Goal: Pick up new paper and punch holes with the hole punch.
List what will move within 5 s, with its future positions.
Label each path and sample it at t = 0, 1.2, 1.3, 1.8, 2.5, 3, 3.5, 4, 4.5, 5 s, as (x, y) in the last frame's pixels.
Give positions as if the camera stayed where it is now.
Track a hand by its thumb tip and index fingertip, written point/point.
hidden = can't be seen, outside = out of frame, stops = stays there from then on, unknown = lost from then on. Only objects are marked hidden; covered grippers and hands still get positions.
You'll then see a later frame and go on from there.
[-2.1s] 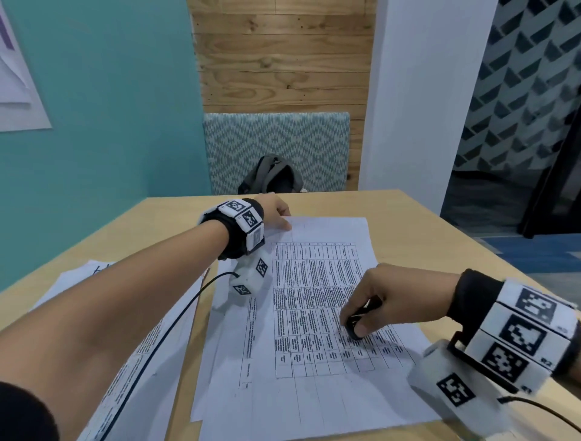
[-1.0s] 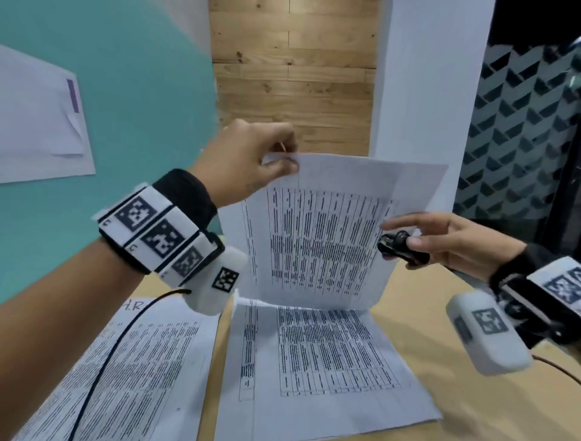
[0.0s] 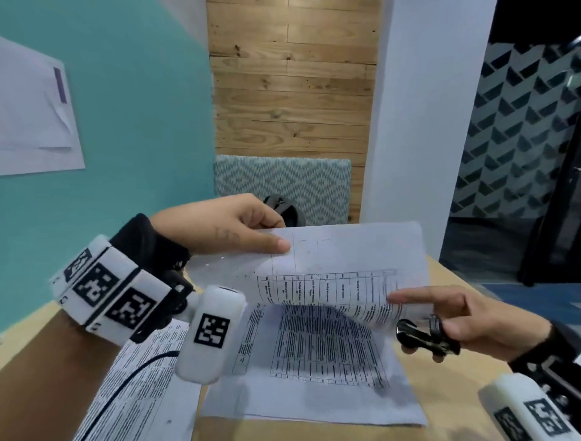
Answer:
black and metal staple remover: (428, 337) (336, 277) (336, 277) (339, 281) (348, 276) (363, 277) (385, 276) (362, 282) (359, 285) (359, 293)
printed paper sheets with table: (322, 282) (301, 316) (301, 316) (303, 319) (303, 322) (311, 323) (320, 318) (317, 323) (317, 325) (314, 329)
left hand: (298, 252)/(283, 260) (311, 277)/(321, 287) (310, 275)/(321, 286) (320, 282)/(323, 287) (320, 287)/(321, 288) (331, 283)/(328, 292) (330, 287)/(326, 292) (335, 295)/(346, 302) (332, 294)/(345, 303) (336, 301)/(336, 304)
right hand: (433, 322)/(383, 290) (327, 303)/(315, 269) (332, 301)/(316, 273) (329, 300)/(320, 278) (331, 297)/(327, 276) (341, 295)/(338, 271) (367, 297)/(360, 273) (351, 302)/(339, 271) (348, 304)/(337, 280) (340, 312)/(337, 292)

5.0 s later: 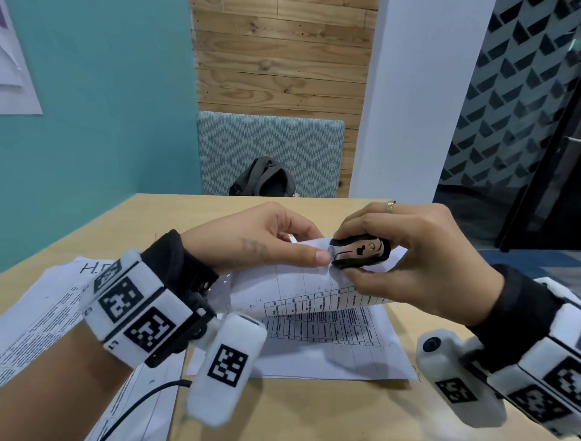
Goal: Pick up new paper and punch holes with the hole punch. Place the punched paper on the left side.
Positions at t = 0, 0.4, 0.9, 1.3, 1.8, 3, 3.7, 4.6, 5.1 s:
black and metal staple remover: (360, 251) (357, 248) (368, 237) (374, 236) (401, 215) (432, 266) (439, 199) (368, 309) (367, 313)
printed paper sheets with table: (309, 289) (305, 292) (311, 290) (313, 289) (322, 274) (355, 237) (394, 195) (69, 315) (56, 380)
left hand: (334, 259)/(333, 263) (331, 256)/(336, 256) (337, 246)/(340, 251) (348, 243)/(337, 249) (334, 239)/(329, 246) (338, 207)/(358, 186) (281, 229)/(285, 207) (41, 242)/(62, 225) (33, 334)/(3, 298)
right hand: (338, 271)/(335, 250) (340, 265)/(331, 249) (347, 257)/(339, 232) (347, 254)/(345, 230) (369, 239)/(374, 217) (465, 311)/(407, 258) (474, 237)/(417, 182) (348, 301)/(356, 309) (347, 303)/(355, 313)

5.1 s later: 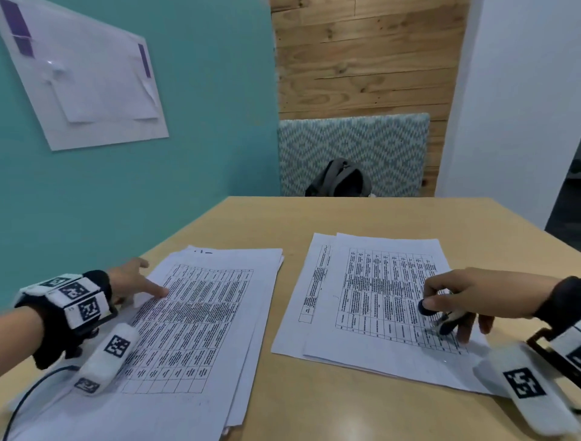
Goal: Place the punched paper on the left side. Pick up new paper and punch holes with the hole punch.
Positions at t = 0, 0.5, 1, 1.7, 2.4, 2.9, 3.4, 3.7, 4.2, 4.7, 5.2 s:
black and metal staple remover: (443, 316) (441, 321) (451, 324) (464, 307) (497, 228) (493, 167) (485, 168) (481, 260) (487, 307) (517, 196) (450, 182)
printed paper sheets with table: (177, 332) (189, 277) stops
printed paper sheets with table: (377, 305) (377, 305) (377, 305) (386, 290) (433, 153) (453, 131) (496, 7) (438, 173) (386, 254) (391, 252) (399, 252)
left hand: (163, 298)/(145, 272) (307, 218)/(303, 211) (363, 261)/(356, 230) (364, 220)/(358, 220) (380, 47)/(369, 55) (376, 55)/(371, 27) (356, 60)/(343, 64) (359, 166)/(325, 171) (351, 213)/(347, 213) (367, 221)/(365, 229) (383, 224)/(385, 235)
right hand: (420, 303)/(430, 315) (418, 309)/(430, 318) (422, 310)/(441, 316) (435, 291)/(456, 302) (475, 208)/(484, 218) (521, 151)/(492, 154) (500, 174)/(491, 170) (519, 267)/(482, 260) (487, 294)/(471, 303) (501, 179)/(490, 189) (454, 155)/(431, 175)

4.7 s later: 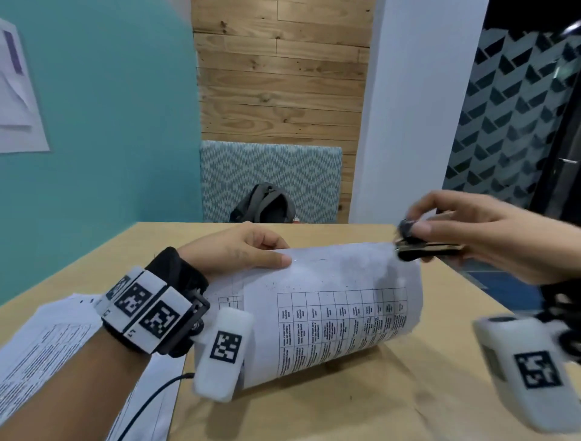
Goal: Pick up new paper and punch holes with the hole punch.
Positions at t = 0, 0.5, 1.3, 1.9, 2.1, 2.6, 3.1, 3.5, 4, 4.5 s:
black and metal staple remover: (425, 244) (369, 226) (340, 264) (336, 266) (336, 265) (336, 267) (347, 254) (348, 253) (353, 249) (370, 232)
printed paper sheets with table: (322, 311) (329, 312) (312, 320) (313, 321) (314, 321) (315, 323) (314, 320) (319, 323) (333, 336) (336, 332)
left hand: (295, 262)/(292, 269) (310, 265)/(312, 276) (311, 262)/(319, 270) (312, 262)/(319, 272) (312, 261)/(321, 269) (315, 268)/(323, 271) (318, 267)/(322, 268) (319, 263)/(324, 264) (327, 267)/(324, 266) (316, 261)/(310, 265)
right hand: (414, 231)/(401, 234) (371, 202)/(352, 218) (327, 292)/(313, 252) (324, 292)/(311, 257) (324, 289)/(312, 257) (322, 285)/(314, 262) (322, 280)/(321, 250) (324, 278)/(323, 247) (332, 284)/(330, 249) (354, 264)/(346, 234)

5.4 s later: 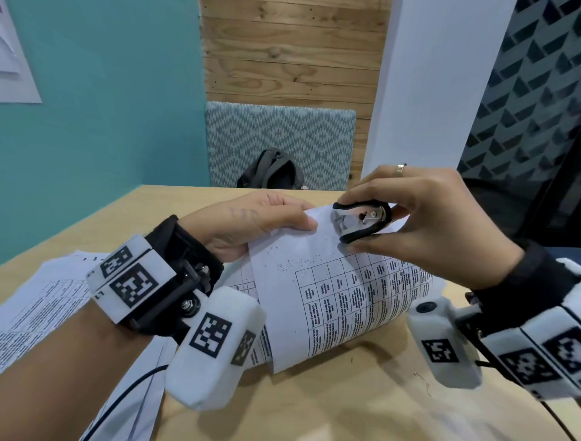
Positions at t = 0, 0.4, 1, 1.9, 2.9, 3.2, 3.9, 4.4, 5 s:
black and metal staple remover: (362, 220) (362, 221) (368, 220) (402, 209) (362, 236) (362, 236) (362, 230) (377, 215) (377, 210)
printed paper sheets with table: (336, 291) (336, 294) (329, 289) (333, 279) (334, 299) (333, 298) (332, 301) (346, 303) (348, 303)
left hand: (317, 227)/(334, 236) (320, 229)/(331, 241) (316, 238)/(326, 235) (331, 238)/(331, 239) (336, 246)/(345, 243) (337, 250)/(342, 248) (341, 244)/(341, 243) (339, 230)/(344, 234) (339, 232)/(335, 238)
right hand: (343, 254)/(333, 212) (343, 254)/(333, 212) (352, 262)/(337, 212) (388, 259)/(366, 208) (348, 262)/(333, 233) (344, 261)/(337, 236) (340, 259)/(333, 230) (346, 258)/(346, 213) (365, 253)/(352, 216)

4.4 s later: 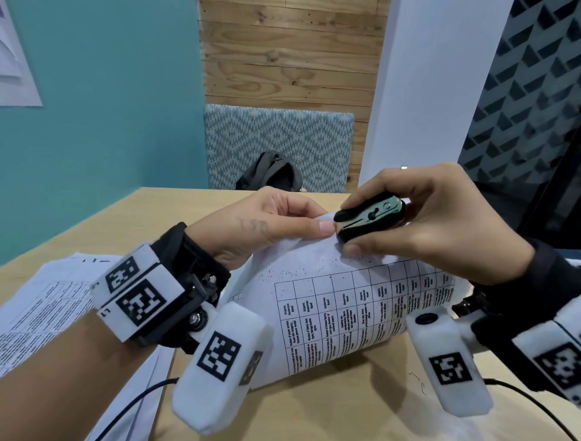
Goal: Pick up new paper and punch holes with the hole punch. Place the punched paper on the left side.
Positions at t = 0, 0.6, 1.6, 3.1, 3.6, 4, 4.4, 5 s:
black and metal staple remover: (370, 216) (370, 212) (373, 274) (500, 191) (461, 262) (398, 285) (325, 268) hidden
printed paper sheets with table: (340, 302) (339, 303) (343, 298) hidden (243, 66) (64, 342) (8, 382) (8, 382)
left hand: (334, 232)/(339, 235) (334, 233)/(330, 239) (315, 219)/(314, 225) (279, 191)/(288, 165) outside (43, 268)/(49, 254) (146, 312)/(149, 267) (160, 400)/(181, 328)
right hand: (341, 259)/(341, 215) (358, 254)/(347, 217) (361, 320)/(340, 268) (579, 229)/(472, 180) (477, 255)/(410, 247) (369, 270)/(363, 286) (301, 259)/(302, 269) (237, 262)/(243, 237)

